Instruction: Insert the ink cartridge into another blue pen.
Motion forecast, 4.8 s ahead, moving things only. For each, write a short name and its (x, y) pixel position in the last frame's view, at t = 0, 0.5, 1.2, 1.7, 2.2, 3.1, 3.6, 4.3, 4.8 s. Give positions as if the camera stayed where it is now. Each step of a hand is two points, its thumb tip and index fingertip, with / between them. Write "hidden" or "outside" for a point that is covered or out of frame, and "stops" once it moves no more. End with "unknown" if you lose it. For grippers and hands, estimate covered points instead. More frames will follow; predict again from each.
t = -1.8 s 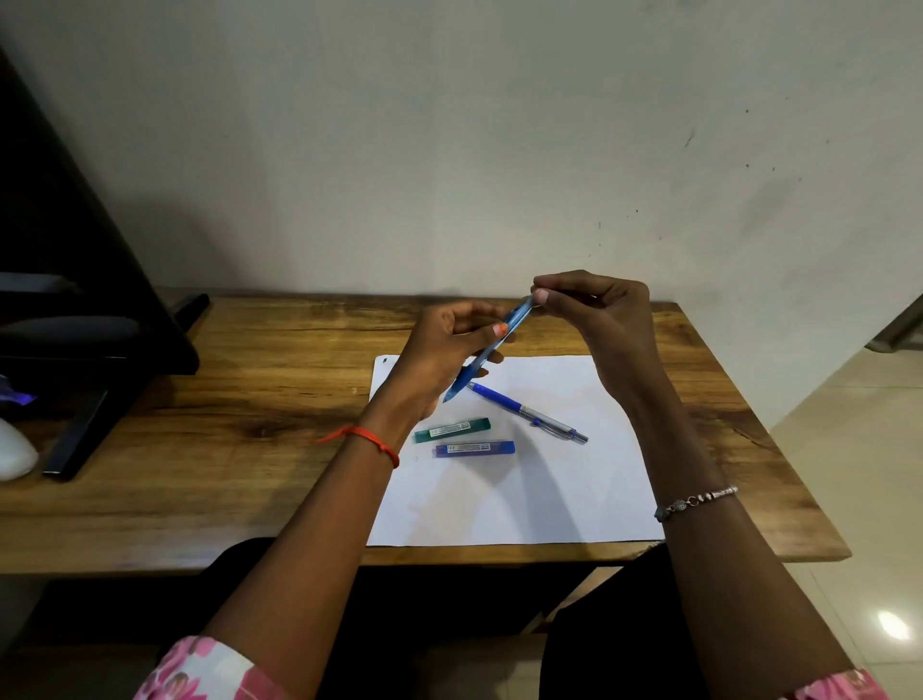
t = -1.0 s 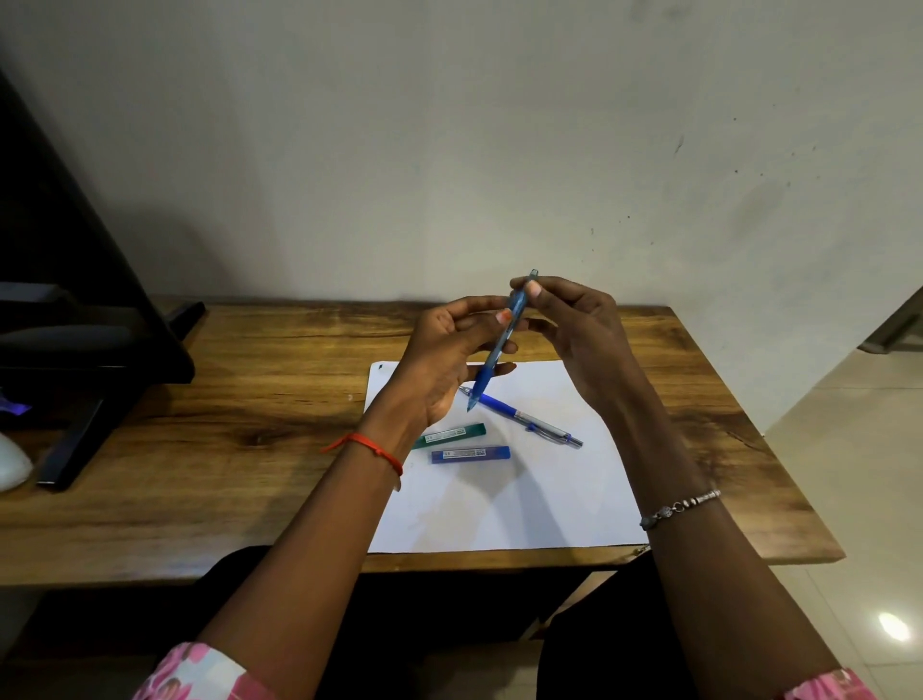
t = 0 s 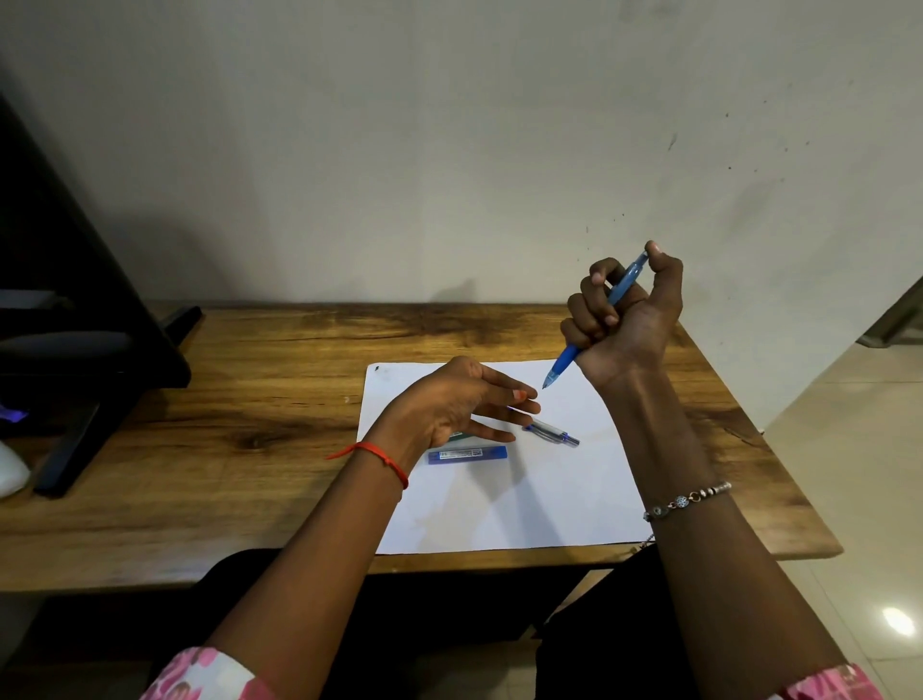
left hand: (524, 397)/(535, 400) (529, 394)/(541, 398) (528, 401)/(540, 402) (529, 401)/(541, 401) (532, 403)/(543, 404) (532, 408)/(545, 405) (522, 416)/(545, 408) (530, 417)/(548, 411) (531, 416)/(548, 409)

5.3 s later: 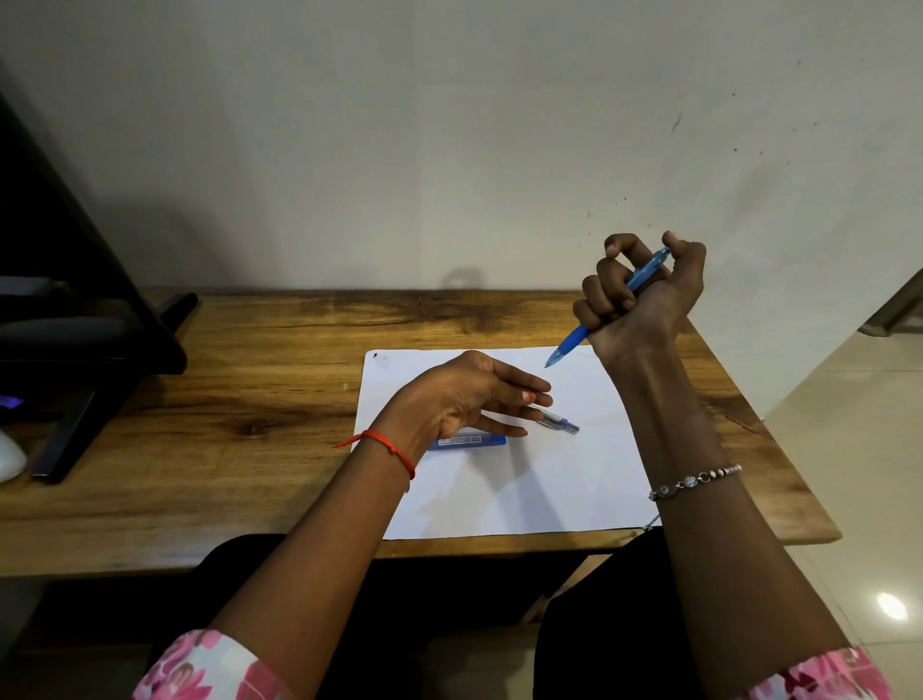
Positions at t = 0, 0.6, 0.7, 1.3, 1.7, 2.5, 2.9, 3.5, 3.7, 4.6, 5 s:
light blue mechanical pencil: (607, 307) (610, 303) (608, 306) (609, 308) (611, 307) (613, 310) (597, 300) (508, 288) (484, 304) (496, 364) (505, 365)
left hand: (531, 400)/(547, 394) (528, 399)/(547, 394) (530, 398)/(547, 393) (533, 397)/(547, 392) (536, 390)/(548, 383) (533, 372)/(541, 374) (515, 348)/(530, 353) (415, 278)/(460, 302) (401, 283)/(435, 298) (412, 312)/(428, 324) (421, 313)/(431, 320)
right hand: (657, 235)/(609, 257) (661, 234)/(612, 261) (659, 236)/(611, 263) (658, 234)/(612, 264) (662, 240)/(611, 267) (670, 247)/(623, 268) (666, 246)/(610, 266) (568, 267)/(556, 271) (540, 314)/(536, 311) (537, 372)/(539, 357) (522, 373)/(527, 361)

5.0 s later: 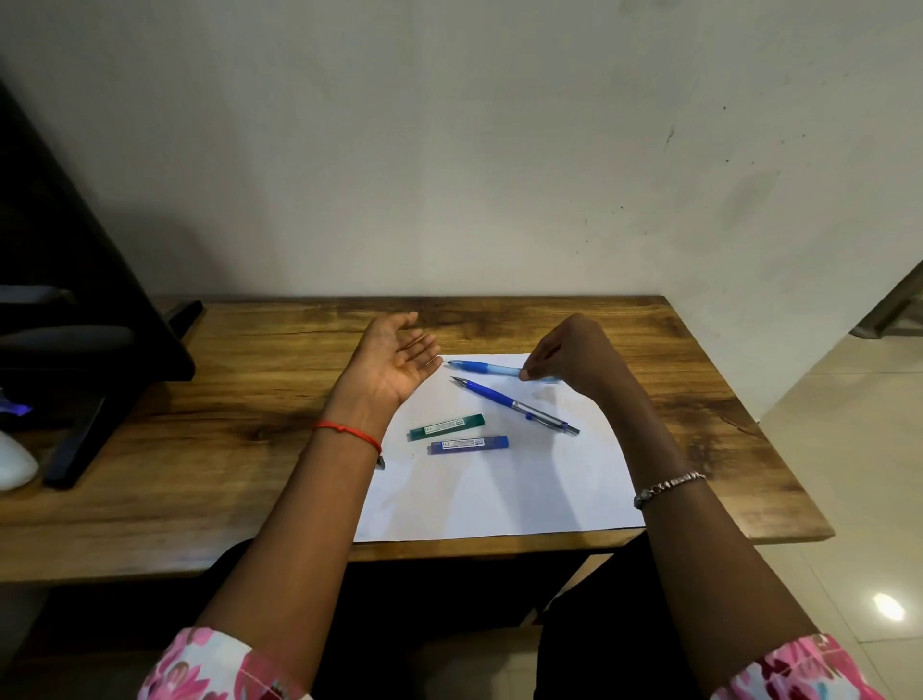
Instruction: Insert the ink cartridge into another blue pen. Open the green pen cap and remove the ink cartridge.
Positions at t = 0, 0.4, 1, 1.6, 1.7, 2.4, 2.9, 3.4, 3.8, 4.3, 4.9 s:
blue and silver mechanical pencil: (515, 404) (515, 405) (498, 315) (497, 313) (500, 313) (488, 317) (497, 322) (482, 319) (479, 365) (475, 369) (471, 388)
silver pencil end cap: (573, 430) (573, 427) (550, 283) (550, 280) (553, 279) (561, 305) (575, 322) (586, 331) (574, 351) (559, 373) (544, 397)
left hand: (423, 320)/(433, 327) (442, 329)/(446, 317) (494, 327)/(498, 308) (500, 315)/(502, 305) (504, 313)/(506, 303) (489, 322)/(495, 312) (497, 324)/(502, 318) (481, 324)/(484, 319) (482, 370)/(481, 361) (478, 374)/(475, 363) (474, 392)/(474, 377)
right hand: (521, 378)/(526, 367) (522, 421)/(529, 404) (522, 295)/(515, 299) (547, 270)/(539, 276) (548, 270)/(540, 278) (545, 285)/(535, 290) (549, 288)/(540, 294) (546, 310)/(545, 322) (533, 405)/(539, 398) (541, 400)/(533, 394) (555, 400)/(549, 388)

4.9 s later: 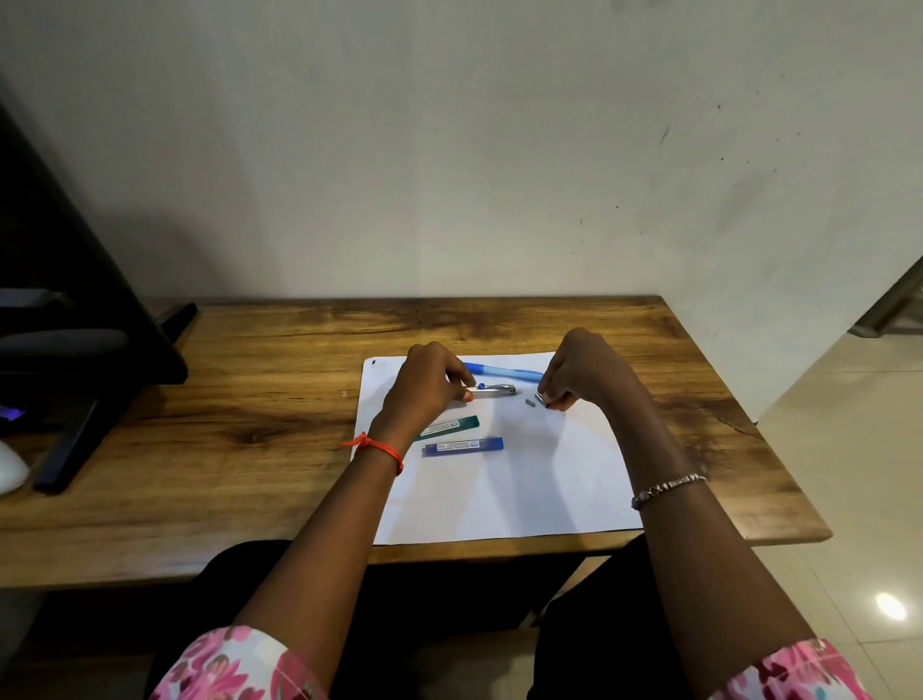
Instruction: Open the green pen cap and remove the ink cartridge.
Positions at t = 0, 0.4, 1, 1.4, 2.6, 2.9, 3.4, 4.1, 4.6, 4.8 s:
green lead refill case: (446, 426) (446, 426) (446, 426) (443, 429) (463, 366) (471, 352) (463, 342) (476, 352) stops
small green case cap: (472, 421) (472, 421) (472, 421) (472, 417) (514, 353) (510, 361) (503, 365) hidden hidden hidden
left hand: (470, 393)/(470, 378) (474, 391)/(470, 376) (463, 399)/(460, 391) (466, 420)/(452, 411) (487, 354)/(484, 350) (483, 349)/(479, 345) (475, 343)/(480, 324) (474, 355)/(477, 344) stops
right hand: (552, 401)/(546, 389) (554, 402)/(551, 388) (547, 398)/(544, 390) (543, 381)/(541, 377) (518, 345)/(510, 351) (503, 353)/(493, 355) (500, 362)/(491, 358) (509, 350)/(501, 341) (511, 344)/(502, 339) (509, 341)/(502, 336)

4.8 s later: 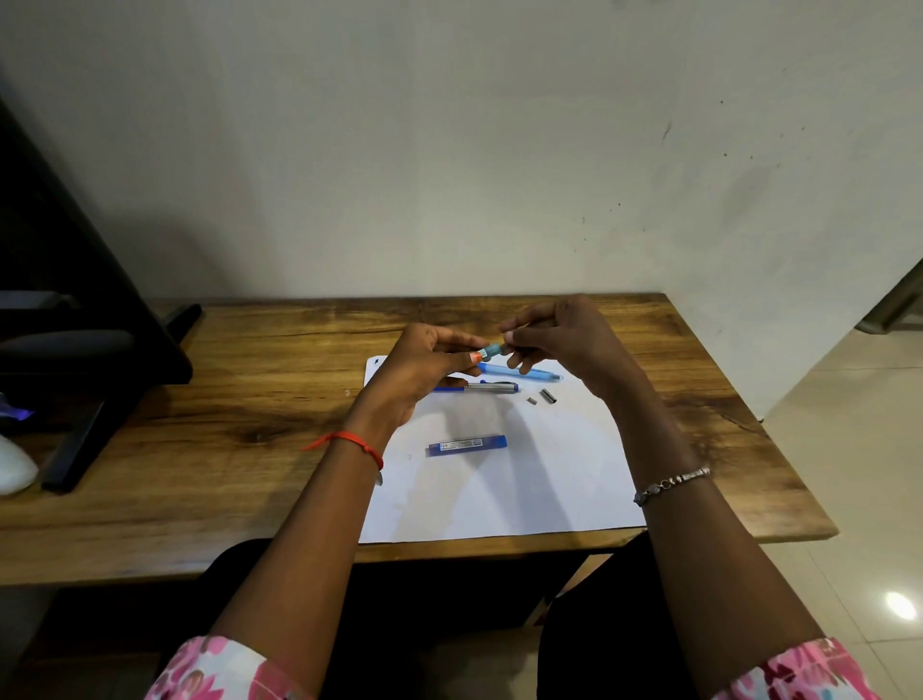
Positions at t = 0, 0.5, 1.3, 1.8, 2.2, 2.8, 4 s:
green lead refill case: (476, 357) (475, 355) (473, 350) (463, 338) (458, 339) (461, 342) (462, 353)
small green case cap: hidden hidden hidden hidden hidden (496, 323) (479, 349)
thin dark pencil lead: hidden (504, 339) (519, 319) (502, 330) (499, 335) (494, 343) hidden
left hand: (479, 358)/(484, 345) (479, 355)/(486, 341) (474, 346)/(488, 336) (487, 341)/(477, 326) (481, 344)/(474, 331) (485, 347)/(478, 334) (490, 360)/(485, 350)
right hand: (510, 339)/(504, 334) (511, 339)/(505, 331) (539, 293)/(530, 289) (516, 315)/(513, 303) (555, 318)/(537, 302) (497, 331)/(493, 312) (490, 346)/(480, 332)

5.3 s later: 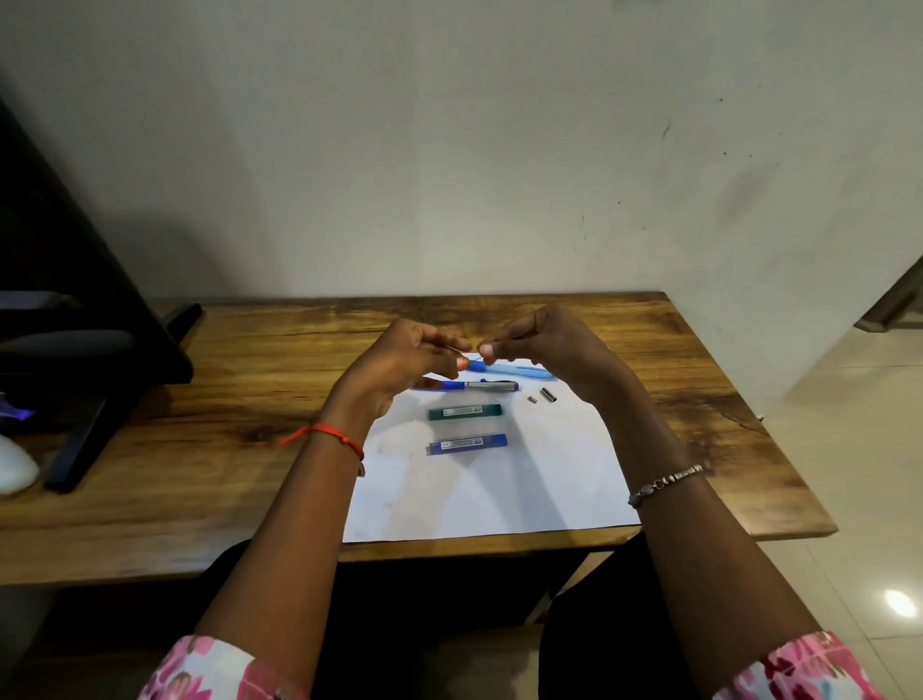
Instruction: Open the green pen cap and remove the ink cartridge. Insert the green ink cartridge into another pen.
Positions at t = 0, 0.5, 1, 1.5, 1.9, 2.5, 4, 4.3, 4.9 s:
blue and silver mechanical pencil: (466, 385) (466, 385) (472, 371) (476, 325) (476, 327) stops
small pencil eraser plug: (532, 398) (532, 398) (532, 398) (532, 398) (532, 398) (532, 398) (511, 288) stops
thin dark pencil lead: (475, 351) (504, 322) (524, 295) (540, 269) (534, 274) hidden hidden hidden hidden
left hand: (468, 366)/(474, 351) (468, 361)/(467, 357) (465, 366)/(464, 362) (468, 339)/(465, 332) (468, 340)/(467, 332) (473, 341)/(473, 333) stops
right hand: (485, 352)/(479, 343) (511, 318)/(510, 316) (532, 284)/(530, 279) (544, 261)/(542, 253) (536, 265)/(534, 259) (533, 300)/(531, 298) (519, 291)/(515, 272) (518, 292)/(511, 276) (519, 296)/(513, 281)

